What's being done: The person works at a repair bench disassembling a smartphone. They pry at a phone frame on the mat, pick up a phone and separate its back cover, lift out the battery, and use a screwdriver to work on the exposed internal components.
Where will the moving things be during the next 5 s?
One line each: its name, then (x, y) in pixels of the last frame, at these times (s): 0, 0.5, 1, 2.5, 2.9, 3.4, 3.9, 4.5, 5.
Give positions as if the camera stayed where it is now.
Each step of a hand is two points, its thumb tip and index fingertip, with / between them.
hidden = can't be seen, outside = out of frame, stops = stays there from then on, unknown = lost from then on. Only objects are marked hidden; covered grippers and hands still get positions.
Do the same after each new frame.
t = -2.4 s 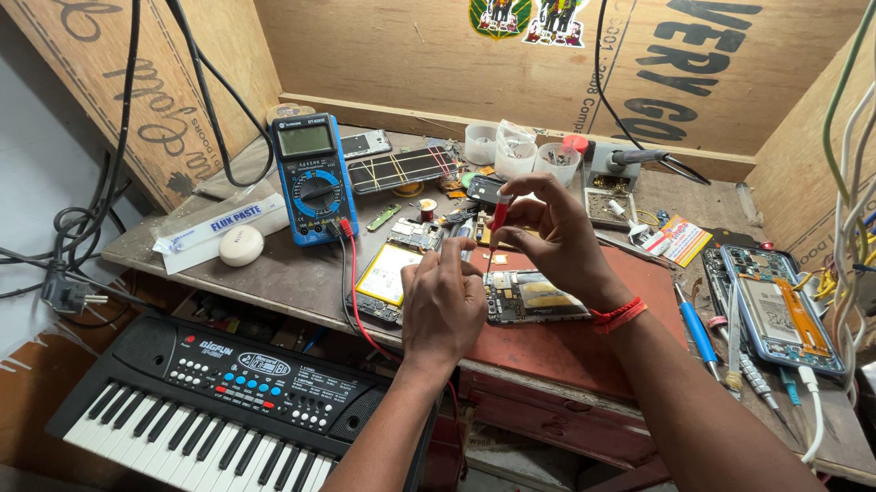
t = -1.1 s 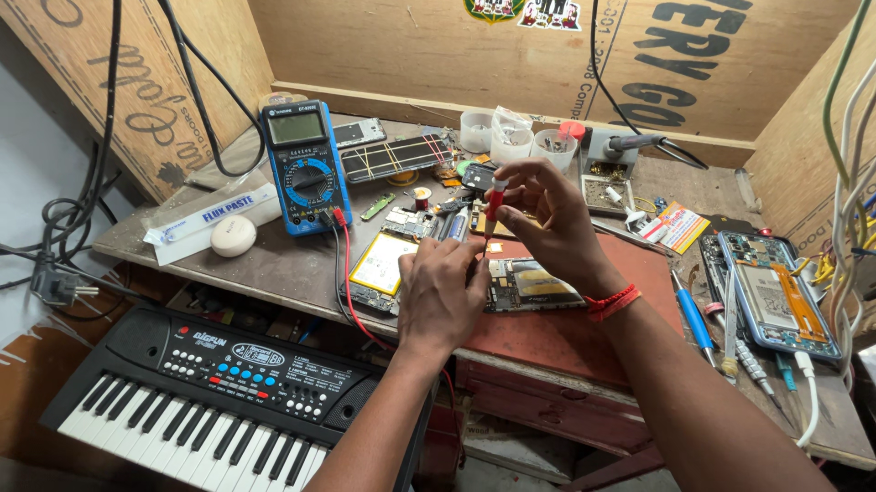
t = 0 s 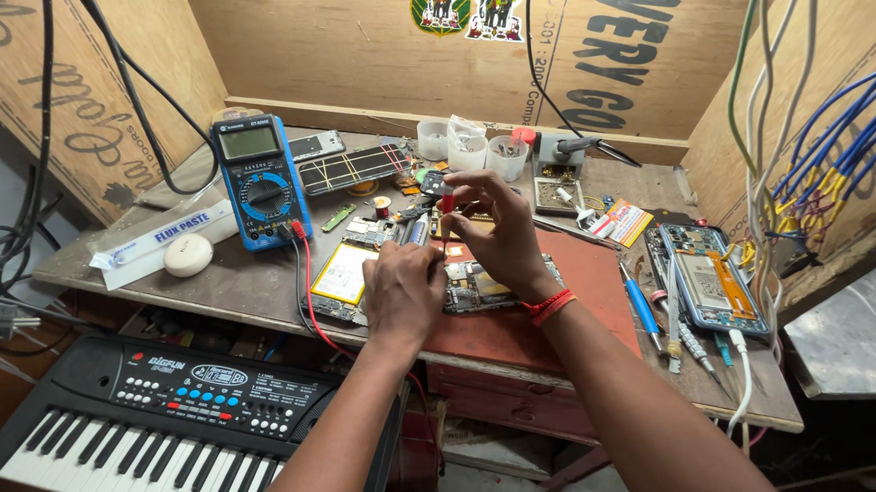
red precision screwdriver: (448, 216) (445, 220) (447, 217) (456, 215) (455, 215) (452, 217) (457, 212) (467, 237) (457, 242)
left hand: (443, 257)/(434, 249) (431, 259)/(434, 242) (434, 265)/(431, 228) (435, 264)/(431, 226) (435, 265)/(431, 226) (435, 265)/(430, 227) (436, 264)/(431, 226) (425, 264)/(417, 225) (431, 263)/(419, 224)
right hand: (444, 219)/(449, 181) (439, 231)/(444, 187) (441, 231)/(444, 181) (449, 226)/(446, 173) (448, 226)/(447, 173) (446, 232)/(446, 178) (455, 226)/(450, 165) (454, 257)/(444, 220) (446, 264)/(435, 224)

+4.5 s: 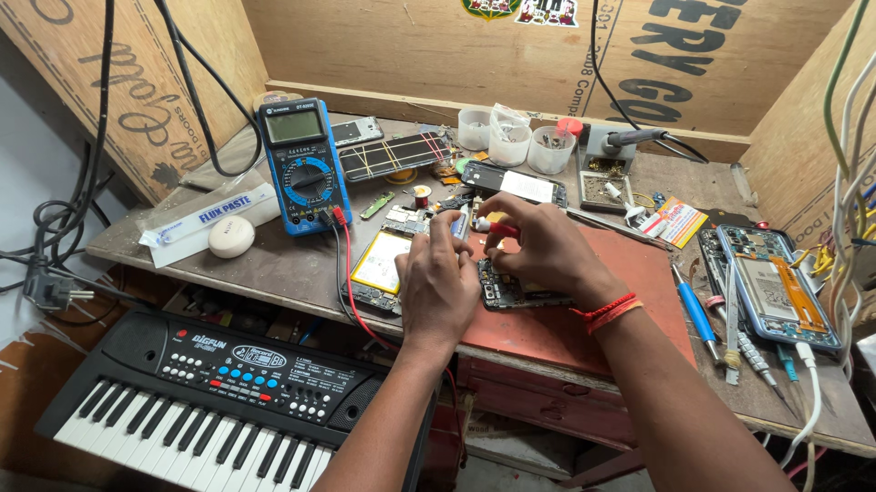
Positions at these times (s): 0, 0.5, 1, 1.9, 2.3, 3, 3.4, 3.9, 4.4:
red precision screwdriver: (506, 231) (495, 235) (493, 247) (498, 245) (495, 247) (497, 247) (502, 238) stops

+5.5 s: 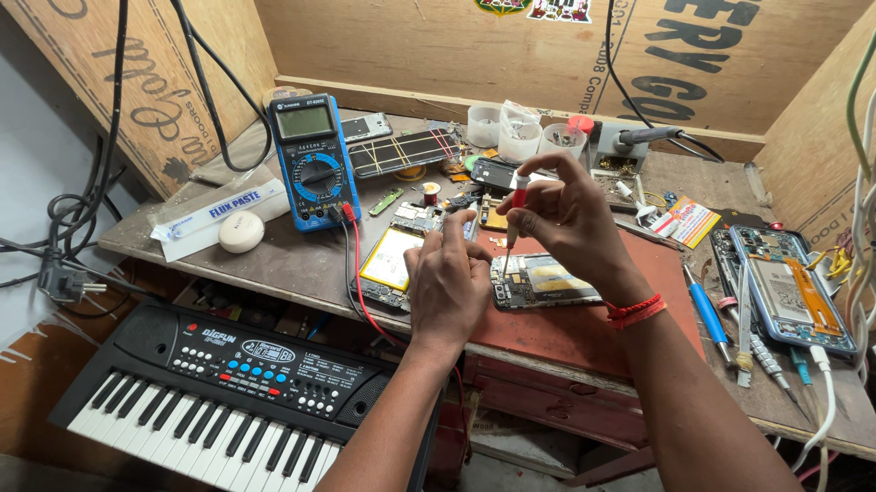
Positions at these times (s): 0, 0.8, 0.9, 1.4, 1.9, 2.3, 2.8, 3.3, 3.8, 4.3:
right hand: (512, 213)/(522, 175) (505, 236)/(519, 199) (507, 235)/(523, 204) (506, 233)/(517, 203) (503, 232)/(511, 195) (504, 237)/(510, 193) (506, 237)/(511, 193) (510, 238)/(516, 197) (505, 231)/(515, 192) (514, 223)/(519, 188)

